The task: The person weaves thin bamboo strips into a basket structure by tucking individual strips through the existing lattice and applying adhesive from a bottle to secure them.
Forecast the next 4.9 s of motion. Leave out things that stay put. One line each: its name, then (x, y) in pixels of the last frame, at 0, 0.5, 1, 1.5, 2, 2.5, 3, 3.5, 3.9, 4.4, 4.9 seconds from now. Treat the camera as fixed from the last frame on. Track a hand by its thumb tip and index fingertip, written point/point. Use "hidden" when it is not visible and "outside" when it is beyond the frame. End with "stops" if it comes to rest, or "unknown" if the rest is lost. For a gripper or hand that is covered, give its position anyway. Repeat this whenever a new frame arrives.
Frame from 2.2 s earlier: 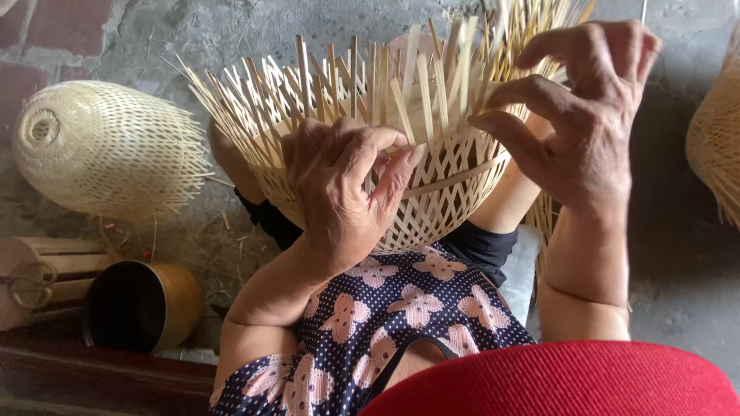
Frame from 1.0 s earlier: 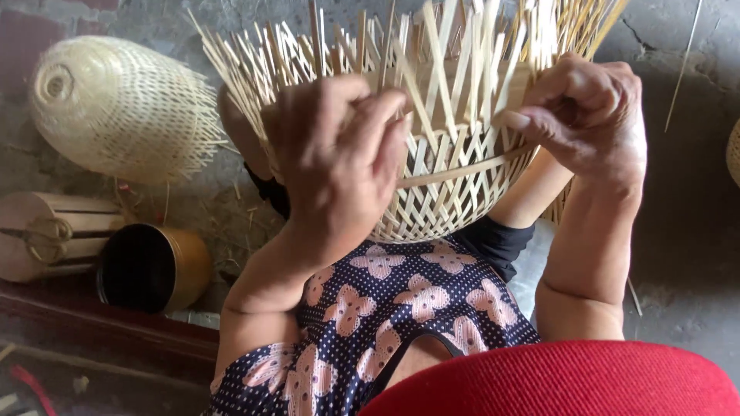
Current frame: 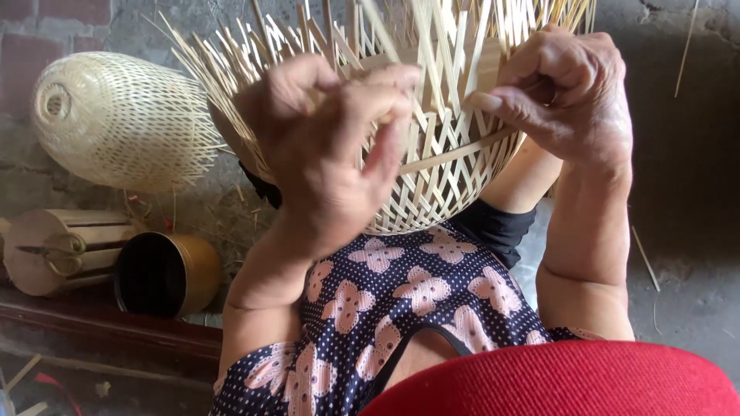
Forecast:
unfinished woven bamboo basket: (387, 116) (382, 117) (387, 112) (382, 116) (377, 125) (371, 120) (384, 115) (392, 112) (386, 112) stops
long thin bamboo weaving strip: hidden hidden hidden hidden (559, 83) (449, 96) (526, 74) (535, 120) (530, 122) (524, 144) (539, 134)
left hand: (412, 99)/(403, 97) (431, 90)/(428, 100) (462, 91)/(446, 84) (434, 112)/(451, 88) (197, 136)/(163, 115) (228, 115)/(213, 87) (377, 136)/(372, 108) (387, 117)/(369, 103) (382, 110)/(369, 102) (404, 116)/(386, 74) (434, 111)/(416, 108)
right hand: (480, 107)/(515, 95) (474, 102)/(510, 92) (469, 103)/(506, 100) (508, 108)/(545, 87) (549, 68)/(554, 27) (518, 87)/(538, 42) (503, 89)/(517, 56) (438, 111)/(470, 65) (425, 117)/(444, 99) (437, 131)/(437, 72) (453, 114)/(457, 88)

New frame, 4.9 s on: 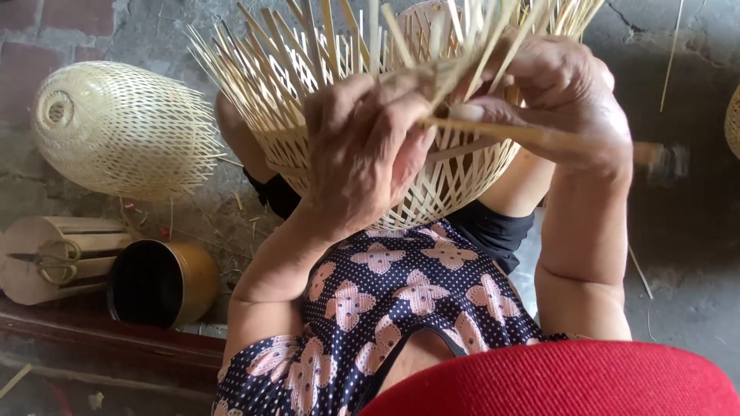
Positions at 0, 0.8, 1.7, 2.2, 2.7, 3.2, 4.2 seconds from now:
unfinished woven bamboo basket: (391, 116) (395, 117) (397, 112) (403, 114) (399, 115) (416, 113) (403, 113)
long thin bamboo weaving strip: (538, 136) (526, 136) (508, 151) (492, 155) (490, 138) (515, 94) (485, 153)
left hand: (438, 117)/(421, 114) (438, 114)/(426, 111) (444, 113)/(443, 111) (434, 123)/(430, 107) (423, 117)/(433, 95) (459, 130)/(467, 93) (462, 125)/(464, 105)
right hand: (456, 118)/(458, 95) (461, 101)/(471, 90) (475, 111)/(489, 71) (465, 130)/(472, 93) (455, 155)/(462, 131) (486, 136)/(481, 119) (458, 116)/(470, 100)

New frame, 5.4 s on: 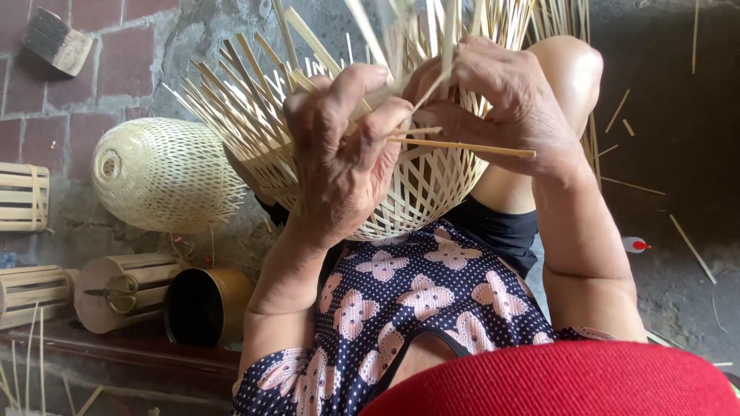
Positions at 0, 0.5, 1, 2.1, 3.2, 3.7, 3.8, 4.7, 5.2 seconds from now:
unfinished woven bamboo basket: (368, 127) (368, 133) (372, 132) (361, 138) (360, 143) (369, 149) stops
long thin bamboo weaving strip: (462, 147) (449, 110) (462, 122) (448, 139) (418, 84) (425, 160) (444, 158) (497, 167) (490, 112)
left hand: (409, 108)/(406, 109) (391, 111)/(379, 88) (399, 113)/(398, 89) (395, 114)/(384, 97) (397, 130)/(381, 122) (401, 138)/(380, 123) (403, 146)/(382, 135) (380, 148)/(358, 149) (371, 156)/(342, 139)
right hand: (415, 120)/(423, 102) (425, 122)/(436, 112) (453, 121)/(455, 110) (420, 108)/(423, 91) (413, 113)/(396, 69) (404, 137)/(406, 122) (403, 120)/(403, 106) (397, 153)/(396, 116) (399, 130)/(398, 92)

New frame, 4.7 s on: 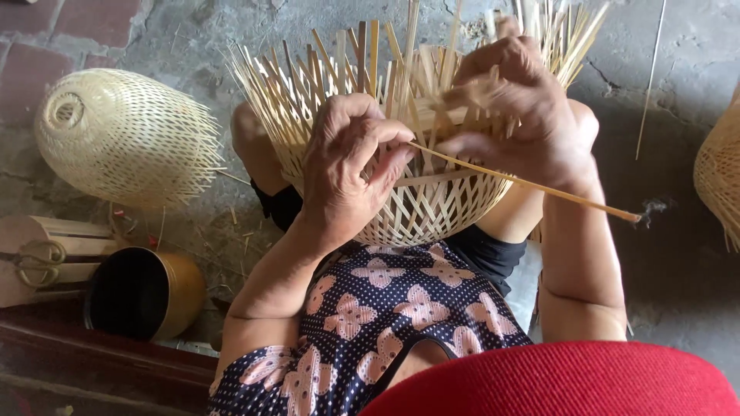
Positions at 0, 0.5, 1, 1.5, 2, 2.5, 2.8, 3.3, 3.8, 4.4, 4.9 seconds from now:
long thin bamboo weaving strip: (523, 181) (533, 130) (537, 137) (538, 170) (510, 152) (485, 105) (467, 115) (464, 119) (450, 117) (448, 114) (447, 125)
left hand: (412, 143)/(397, 137) (403, 149)/(386, 124) (405, 148)/(388, 132) (413, 153)/(391, 138) (415, 138)/(394, 136) (409, 132)/(395, 132) (403, 133)/(390, 128) (413, 108)/(397, 115) (416, 101)/(394, 106) (398, 126)/(372, 96) (427, 178)/(412, 123)
right hand: (438, 149)/(449, 113) (442, 129)/(453, 93) (410, 144)/(409, 106) (422, 128)/(440, 102) (420, 155)/(433, 125) (534, 66)/(540, 66) (515, 98)/(544, 106) (516, 110)/(533, 117) (502, 107)/(519, 117) (504, 106)/(527, 111) (499, 117)/(520, 127)

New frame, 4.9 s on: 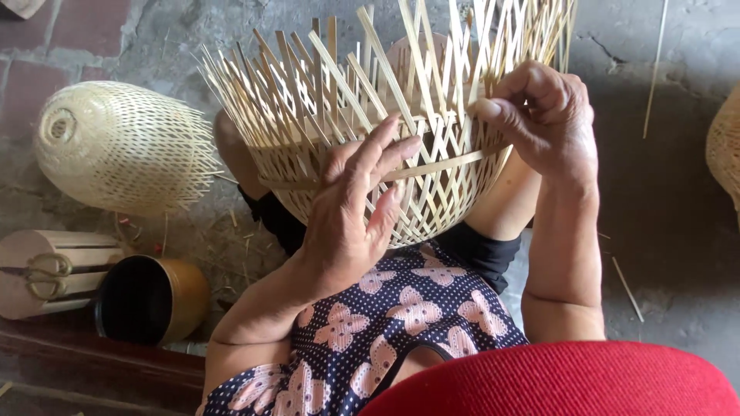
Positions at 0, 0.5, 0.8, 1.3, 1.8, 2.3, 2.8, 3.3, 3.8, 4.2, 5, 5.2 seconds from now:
unfinished woven bamboo basket: (393, 133) (391, 125) (385, 125) (386, 133) (368, 141) (377, 133) (387, 142) (387, 134) (384, 136) (386, 134) (373, 138) (375, 141)
long thin bamboo weaving strip: (428, 118) (426, 106) (426, 112) (435, 115) (432, 119) (441, 113) (452, 133) (454, 121) (446, 124) (452, 116) stops
left hand: (405, 177)/(383, 124) (437, 233)/(417, 176) (436, 231)/(419, 173) (454, 235)/(443, 183) (370, 210)/(312, 167) (373, 186)/(323, 150) (435, 174)/(405, 133) (420, 178)/(384, 133) (380, 193)/(343, 149) (371, 107)/(351, 85) (383, 103)/(320, 56) (377, 109)/(309, 60)
right hand: (480, 108)/(504, 116) (485, 95)/(514, 99) (482, 101)/(502, 106) (501, 100)/(506, 109) (493, 104)/(513, 115) (502, 96)/(519, 104) (500, 118)/(513, 126) (504, 108)/(515, 116) (505, 109)/(518, 115) (510, 105)/(522, 112) (502, 102)/(523, 107) (498, 107)/(519, 112)

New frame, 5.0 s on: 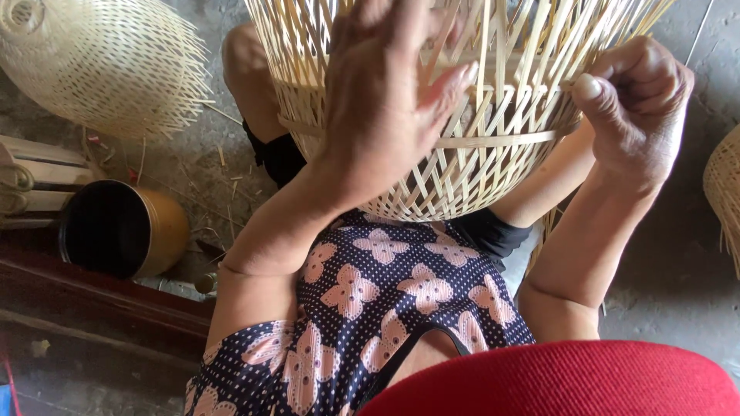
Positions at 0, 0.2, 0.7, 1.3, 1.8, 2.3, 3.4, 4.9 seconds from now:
unfinished woven bamboo basket: (434, 98) (439, 103) (441, 96) (452, 102) (452, 101) (445, 100) (444, 103) (437, 111)
long thin bamboo weaving strip: (515, 89) (516, 95) (522, 91) (527, 95) (523, 95) (536, 85) (510, 88) (490, 103)
left hand: (466, 58)/outside (463, 63)/outside (488, 48)/outside (525, 60)/(537, 15) (536, 51)/outside (543, 66)/outside (447, 188)/(444, 191) (423, 154)/(407, 104)
right hand: (581, 87)/(594, 97) (576, 92)/(590, 102) (584, 85)/(595, 97) (575, 90)/(589, 100) (568, 87)/(581, 104) (563, 86)/(579, 105) (581, 85)/(599, 101) (568, 93)/(573, 108)

